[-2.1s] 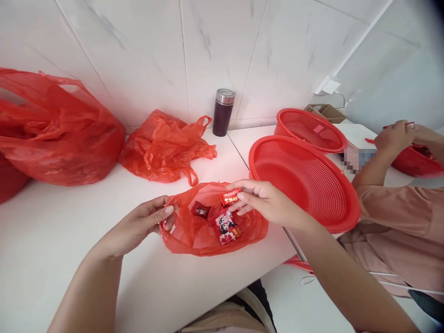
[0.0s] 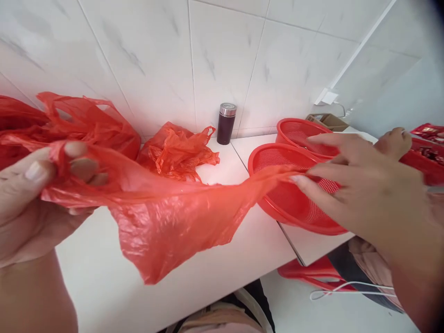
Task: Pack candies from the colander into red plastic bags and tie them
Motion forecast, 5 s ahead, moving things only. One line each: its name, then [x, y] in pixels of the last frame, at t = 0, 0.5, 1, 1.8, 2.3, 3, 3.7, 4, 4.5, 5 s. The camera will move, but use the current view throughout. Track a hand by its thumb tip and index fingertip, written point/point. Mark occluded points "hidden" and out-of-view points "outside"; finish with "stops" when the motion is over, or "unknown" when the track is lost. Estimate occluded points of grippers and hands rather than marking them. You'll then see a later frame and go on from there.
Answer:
red plastic bag: [180, 217] [187, 200] [184, 193] [185, 190] [186, 209] [186, 202] [187, 200] [189, 201] [189, 202] [190, 206]
right hand: [291, 182]/[300, 189] [275, 146]/[270, 147] [170, 104]/[156, 105] [188, 144]/[176, 141] [193, 160]/[203, 173] [192, 183]/[196, 182] [201, 181]/[207, 183] [202, 182]/[206, 184] [201, 182]/[207, 184] [198, 188]/[205, 184]

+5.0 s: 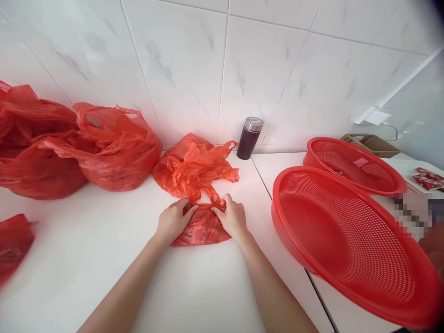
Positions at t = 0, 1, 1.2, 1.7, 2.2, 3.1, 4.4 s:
red plastic bag: [201, 227] [200, 235] [203, 241] [211, 245] outside [15, 279] [15, 279]
red plastic bag: [198, 169] [198, 169] [198, 169] [198, 169] [198, 169] [198, 169] [227, 197]
left hand: [195, 207]/[188, 214] [178, 213]/[185, 214] [161, 213]/[168, 210] [197, 222]/[202, 223] [38, 219]/[22, 221] [154, 228]/[151, 220] unknown
right hand: [213, 207]/[221, 204] [234, 194]/[236, 207] [232, 195]/[236, 207] [241, 199]/[235, 204] [226, 201]/[228, 197] [218, 204]/[215, 203] [239, 202]/[244, 187]

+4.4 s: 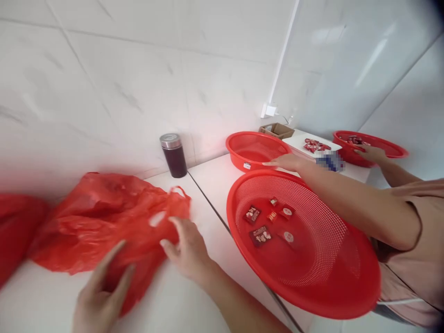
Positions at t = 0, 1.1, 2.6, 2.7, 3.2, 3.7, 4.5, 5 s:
red plastic bag: [142, 245] [124, 257] [165, 256] [166, 259] [139, 293] [138, 306] [130, 332] outside
right hand: [164, 241]/[169, 218] [193, 227]/[192, 224] [150, 303]/[157, 256] [150, 313]/[159, 256] [162, 294]/[174, 301] [191, 304]/[170, 277] [192, 309]/[167, 302] [260, 236]/[243, 223]

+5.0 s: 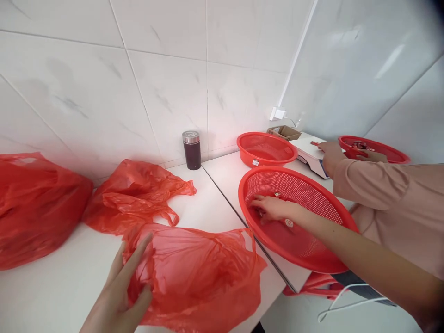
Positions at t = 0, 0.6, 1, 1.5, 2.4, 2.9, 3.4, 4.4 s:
red plastic bag: [198, 276] [196, 264] [196, 273] [200, 283] [199, 281] [197, 283] [199, 281] [190, 287]
dark red square candy packet: hidden [246, 188] [184, 292] stops
dark red square candy packet: hidden [241, 180] [204, 238] [209, 269] stops
bunch of small red candies: [282, 203] [282, 203] [282, 203] [278, 199] [270, 190] [211, 261] [193, 266] [193, 266]
red candy with oval label: [289, 224] [289, 224] [289, 224] [289, 224] [289, 224] [289, 224] [289, 224] [205, 298]
left hand: [146, 278]/[147, 235] [161, 269]/[150, 235] [162, 285]/[152, 245] [160, 300]/[151, 259] [161, 287]/[149, 254] [163, 298]/[151, 259] [165, 297]/[150, 258] [160, 308]/[148, 265]
right hand: [266, 220]/[251, 210] [242, 183]/[241, 176] [204, 241]/[194, 241] [239, 206]/[228, 202] [265, 195]/[266, 193] [216, 261]/[213, 271] [273, 221]/[269, 204] [213, 258]/[194, 255]

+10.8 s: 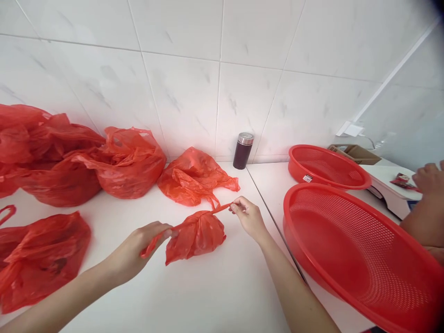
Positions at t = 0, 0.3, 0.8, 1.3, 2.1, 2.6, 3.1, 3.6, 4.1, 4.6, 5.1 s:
red plastic bag: [196, 235] [198, 227] [200, 227] [200, 228] [206, 235] [207, 231] [206, 233] [202, 236] [215, 240] [87, 264] [61, 270]
left hand: [170, 229]/[174, 237] [186, 204]/[190, 212] [178, 219]/[185, 216] [187, 218]/[185, 217] [187, 210]/[191, 218] [187, 218]/[191, 217] [182, 224]/[189, 221] [174, 228]/[176, 237] [212, 222]/[214, 223] [94, 228]/[93, 238] [50, 243]/[40, 253]
right hand: [233, 202]/[233, 208] [213, 203]/[212, 204] [222, 207]/[222, 210] [220, 209]/[221, 211] [225, 205]/[222, 206] [227, 204]/[226, 207] [230, 205]/[229, 206] [233, 204]/[230, 205] [239, 203]/[233, 198] [227, 207]/[226, 205] [225, 210]/[225, 209]

